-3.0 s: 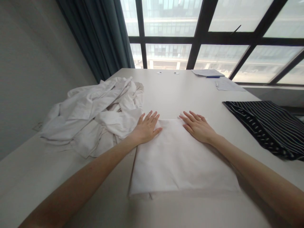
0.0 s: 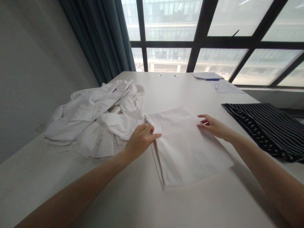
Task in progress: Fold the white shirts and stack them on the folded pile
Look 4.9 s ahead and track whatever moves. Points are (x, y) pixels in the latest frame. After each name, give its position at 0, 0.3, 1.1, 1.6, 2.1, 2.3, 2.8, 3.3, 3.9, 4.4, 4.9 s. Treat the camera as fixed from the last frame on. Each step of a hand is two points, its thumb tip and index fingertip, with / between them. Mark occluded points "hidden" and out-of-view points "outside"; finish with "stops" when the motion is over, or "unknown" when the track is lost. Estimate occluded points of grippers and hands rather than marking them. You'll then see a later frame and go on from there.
folded white shirt: (183, 141) (175, 141) (178, 142) (177, 142) (177, 145) (178, 145) (180, 145) (179, 146) (179, 146) (185, 139) (187, 138)
left hand: (154, 136)/(161, 135) (146, 129)/(153, 126) (147, 129)/(152, 127) (150, 130)/(154, 125) (150, 131)/(154, 124) (150, 130)/(155, 124) (155, 123)/(157, 121) (153, 124)/(155, 120) (152, 124)/(156, 117) (154, 126)/(159, 121) (156, 127)/(161, 121)
right hand: (197, 125)/(196, 118) (196, 125)/(194, 129) (195, 121)/(196, 117) (194, 120)/(191, 121) (193, 124)/(195, 121) (196, 118)/(195, 121) (197, 116)/(198, 114) (197, 120)/(197, 113) (177, 146)/(170, 134) (185, 138)/(178, 132) (170, 190)/(174, 173)

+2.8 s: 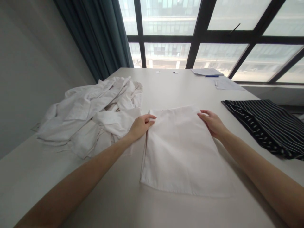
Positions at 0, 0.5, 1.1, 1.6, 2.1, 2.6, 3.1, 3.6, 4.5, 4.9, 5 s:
folded white shirt: (180, 144) (178, 144) (178, 145) (184, 137) (186, 137) (186, 136) (184, 138) (184, 138) (186, 126) stops
left hand: (154, 121)/(156, 119) (152, 122)/(154, 118) (151, 122)/(155, 116) (153, 124)/(157, 119) (154, 125)/(159, 120) (156, 126)/(159, 119) (155, 126)/(159, 119) (157, 129)/(161, 121) (163, 135)/(165, 133) stops
right hand: (197, 114)/(197, 112) (196, 118)/(196, 111) (176, 145)/(169, 133) (184, 136)/(177, 130) (169, 189)/(173, 172) (168, 176)/(170, 175) (164, 179)/(165, 183) (164, 181)/(166, 183) (174, 146)/(178, 147) (176, 143)/(176, 145) (175, 145)/(175, 148)

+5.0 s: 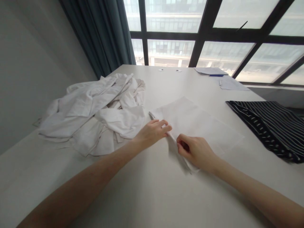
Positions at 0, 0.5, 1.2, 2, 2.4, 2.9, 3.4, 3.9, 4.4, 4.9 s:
folded white shirt: (192, 127) (193, 128) (193, 128) (196, 136) (195, 136) (195, 135) (194, 135) (191, 135) (183, 132) (182, 136)
left hand: (167, 132)/(169, 131) (167, 132)/(167, 132) (168, 136)/(172, 136) (168, 136)/(169, 138) (166, 138)/(169, 139) (167, 135)/(166, 138) (172, 148)/(169, 148) (164, 128)/(168, 123) (156, 122)/(157, 116) (156, 123)/(160, 117)
right hand: (179, 145)/(179, 148) (179, 148)/(181, 152) (181, 147)/(186, 153) unknown

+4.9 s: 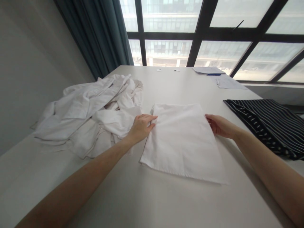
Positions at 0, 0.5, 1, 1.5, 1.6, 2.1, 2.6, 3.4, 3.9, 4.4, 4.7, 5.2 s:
folded white shirt: (181, 136) (177, 137) (179, 136) (180, 135) (180, 135) (180, 134) (184, 128) stops
left hand: (154, 123)/(158, 117) (151, 121)/(156, 118) (153, 123)/(158, 116) (155, 126)/(159, 117) (155, 127)/(159, 117) (154, 125)/(159, 116) (154, 125)/(160, 117) (153, 124)/(159, 116) (160, 129)/(164, 120) (166, 140)/(164, 120) (170, 153)/(168, 125) (170, 168)/(176, 135)
right hand: (203, 118)/(202, 121) (198, 117)/(199, 115) (198, 118)/(203, 110) (192, 124)/(189, 115) (194, 123)/(191, 113) (175, 167)/(161, 152) (186, 143)/(175, 133) (168, 162)/(164, 166) (173, 156)/(168, 161) (178, 144)/(172, 131) (177, 148)/(172, 130) (185, 128)/(180, 125)

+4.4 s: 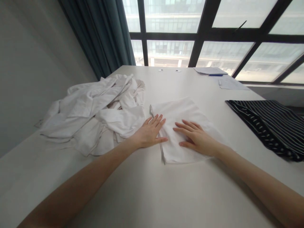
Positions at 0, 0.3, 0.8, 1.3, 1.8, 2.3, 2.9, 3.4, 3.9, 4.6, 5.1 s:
left hand: (168, 139)/(165, 120) (171, 152)/(170, 124) (171, 167)/(178, 135) (176, 154)/(179, 137) (175, 151)/(180, 137) (176, 149)/(179, 133) (173, 151)/(172, 127) (168, 139)/(171, 126) (163, 134)/(171, 126) (165, 135)/(172, 129) (168, 133)/(170, 133)
right hand: (179, 143)/(173, 130) (179, 148)/(174, 129) (187, 128)/(181, 125) (193, 124)/(191, 115) (207, 115)/(205, 112) unknown

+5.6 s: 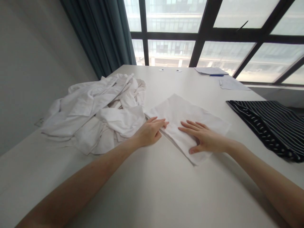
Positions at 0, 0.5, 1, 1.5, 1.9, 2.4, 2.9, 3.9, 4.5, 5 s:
folded white shirt: (184, 124) (185, 123) (186, 123) (188, 121) (188, 122) (186, 123) (185, 133) (187, 134) (186, 134) (186, 138)
left hand: (157, 132)/(170, 126) (159, 135)/(166, 135) (166, 149)/(177, 145) (161, 131)/(167, 126) (168, 143)/(172, 130) (168, 150)/(179, 146) (176, 166)/(188, 161) (162, 136)/(161, 116) (159, 123)/(161, 115) (155, 123)/(156, 116)
right hand: (189, 152)/(178, 128) (183, 137)/(179, 123) (189, 137)/(183, 122) unknown

